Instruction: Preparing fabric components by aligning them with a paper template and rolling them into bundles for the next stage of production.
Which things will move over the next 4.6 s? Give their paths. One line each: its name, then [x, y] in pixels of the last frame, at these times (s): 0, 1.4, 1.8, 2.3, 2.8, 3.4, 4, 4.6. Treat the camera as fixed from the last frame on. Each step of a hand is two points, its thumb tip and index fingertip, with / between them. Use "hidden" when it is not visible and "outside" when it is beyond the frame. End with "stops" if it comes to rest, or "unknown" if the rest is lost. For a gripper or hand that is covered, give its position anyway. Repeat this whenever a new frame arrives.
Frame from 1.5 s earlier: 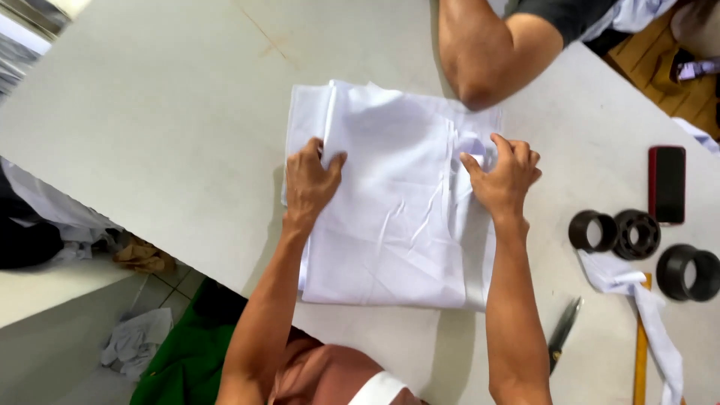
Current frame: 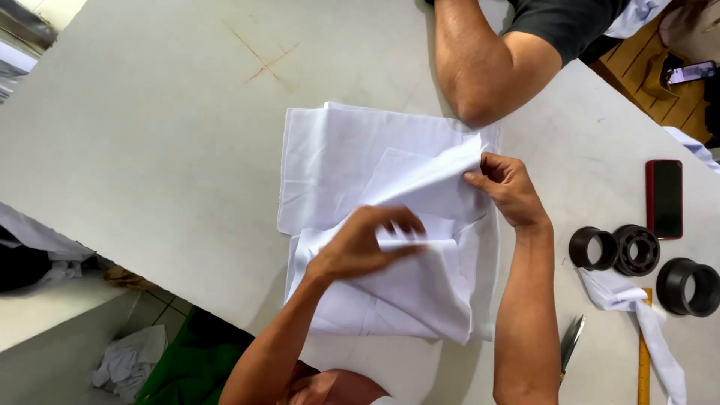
stack of white fabric pieces: [388, 223] [392, 222] [390, 227] [388, 221] [392, 223] [398, 235] [396, 223] [401, 209]
left hand: [421, 256]/[420, 232] [386, 233]/[383, 228] [387, 223]/[386, 196] [375, 208]/[364, 168] [343, 166]/[339, 135] [386, 313]/[384, 303] [376, 304]/[386, 289] [397, 310]/[397, 251]
right hand: [460, 179]/[461, 174] [427, 252]/[441, 237] [434, 206]/[438, 196] [443, 229]/[446, 220] [401, 342]/[404, 301] [410, 316]/[409, 297] [395, 291]/[401, 287] [409, 262]/[407, 254]

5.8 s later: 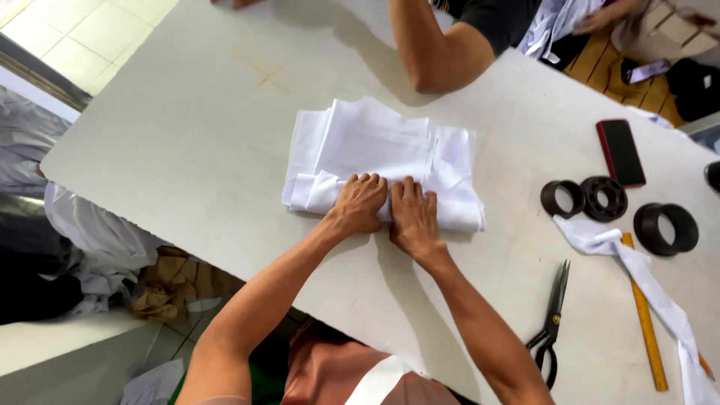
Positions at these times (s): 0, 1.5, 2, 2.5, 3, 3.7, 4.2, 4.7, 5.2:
stack of white fabric pieces: [382, 169] [389, 181] [395, 190] [402, 194] [403, 188] [398, 189] [398, 213] [434, 308] [426, 289]
white fabric strip: [639, 270] [639, 270] [639, 270] [639, 270] [639, 270] [639, 270] [639, 270] [639, 270] [636, 298]
left hand: [375, 224]/[379, 196] [384, 211]/[385, 192] [389, 208]/[395, 180] [392, 208]/[400, 182] [405, 205]/[403, 182] [402, 210]/[399, 190] [396, 232]/[398, 207] [397, 328]/[399, 294] [431, 330]/[413, 311]
right hand: [400, 225]/[396, 194] [397, 213]/[402, 189] [402, 214]/[406, 185] [409, 213]/[412, 184] [417, 210]/[417, 185] [417, 210]/[420, 184] [410, 234]/[419, 210] [462, 336]/[454, 299] [577, 250]/[584, 231]

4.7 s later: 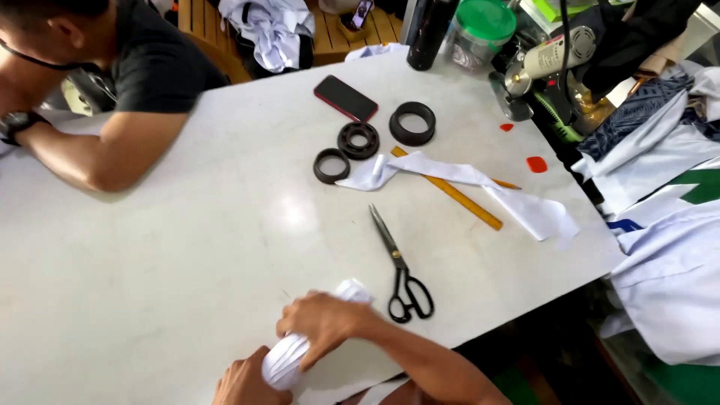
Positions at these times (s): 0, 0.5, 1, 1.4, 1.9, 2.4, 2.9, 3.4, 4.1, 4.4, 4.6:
stack of white fabric pieces: [290, 354] [270, 348] [221, 381] [234, 343] [220, 351] [222, 401] [184, 400] [94, 355] outside [197, 396] [192, 403]
white fabric strip: [464, 175] [455, 175] [484, 146] [295, 297] [289, 320] [244, 340] [225, 343] [200, 345] [241, 333] [254, 315] [260, 305]
left hand: [284, 398]/[271, 365] [294, 381]/[281, 372] [242, 377]/[232, 362] [251, 363]/[242, 350] [218, 375]/[233, 384] outside/[188, 383] [152, 382]/outside [53, 380]/[90, 381] [164, 381]/[185, 384] [204, 393]/[198, 389] [202, 361]/[202, 383]
right hand: [307, 367]/[286, 339] [371, 193]/[363, 176] [334, 121]/[338, 96] outside/[122, 392] [209, 375]/[242, 329] [269, 377]/[286, 370] [152, 379]/[179, 351] [270, 394]/[293, 396] [166, 381]/[198, 394] [220, 376]/[205, 374] [241, 361]/[227, 329]

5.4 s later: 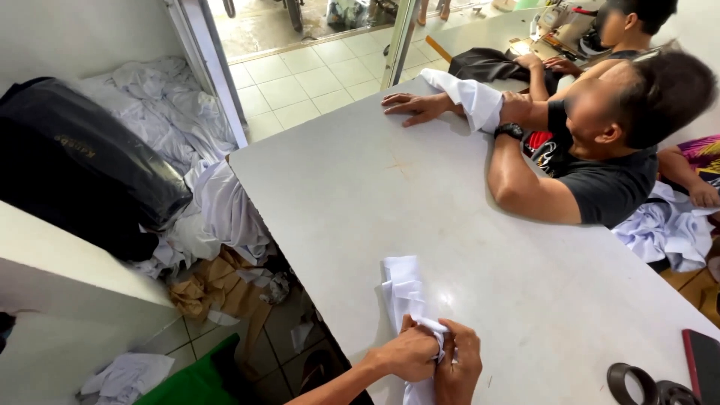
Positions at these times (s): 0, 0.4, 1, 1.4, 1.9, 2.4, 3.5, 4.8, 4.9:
stack of white fabric pieces: [414, 343] [415, 339] [413, 340] [407, 340] [411, 338] [406, 341] [420, 335] [391, 353] [394, 367]
white fabric strip: [431, 331] [431, 328] [420, 354] [417, 353] [424, 349] [422, 352] [419, 343] [426, 345] [418, 360]
left hand: [424, 359]/[418, 361] [428, 362]/[425, 354] [410, 357]/[416, 348] [405, 354]/[414, 339] [419, 366]/[422, 325] [415, 333]/[405, 349] [383, 303]/[381, 321] [434, 323]/[424, 337] [433, 330]/[429, 341]
right hand: [449, 337]/[443, 323] [444, 336]/[444, 333] [424, 353]/[421, 355] [427, 337]/[418, 353] [437, 333]/[421, 343] [434, 335]/[426, 349] [450, 340]/[451, 357] [421, 349]/[424, 358] [421, 351]/[421, 352]

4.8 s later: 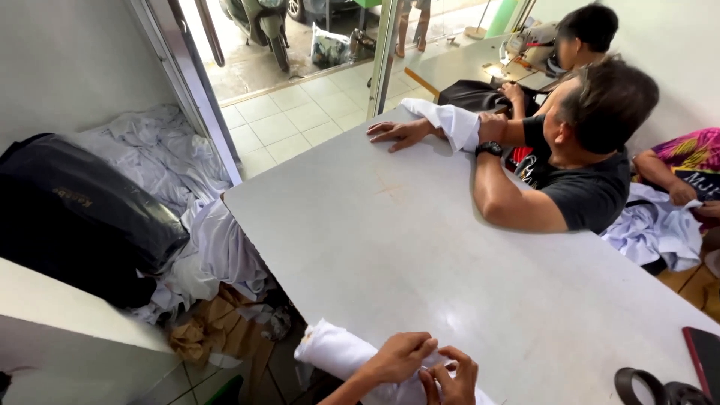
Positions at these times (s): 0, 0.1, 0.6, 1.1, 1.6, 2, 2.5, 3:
stack of white fabric pieces: [394, 377] [398, 391] [422, 389] [426, 391] [428, 387] [424, 382] [415, 377] [409, 372]
white fabric strip: [428, 366] [420, 381] [416, 387] [422, 379] [419, 378] [418, 374] [405, 374] [414, 376]
left hand: [434, 342]/[425, 358] [433, 349]/[430, 361] [410, 373]/[418, 374] [427, 386]/[433, 371] [432, 380]/[430, 375] [421, 357]/[420, 360] [403, 374]/[404, 350] [418, 369]/[411, 372]
right hand: [423, 370]/[427, 379] [423, 372]/[423, 373] [438, 373]/[436, 390] [438, 375]/[436, 376] [435, 370]/[438, 375] [419, 385]/[428, 369] [414, 376]/[413, 368] [428, 356]/[434, 379]

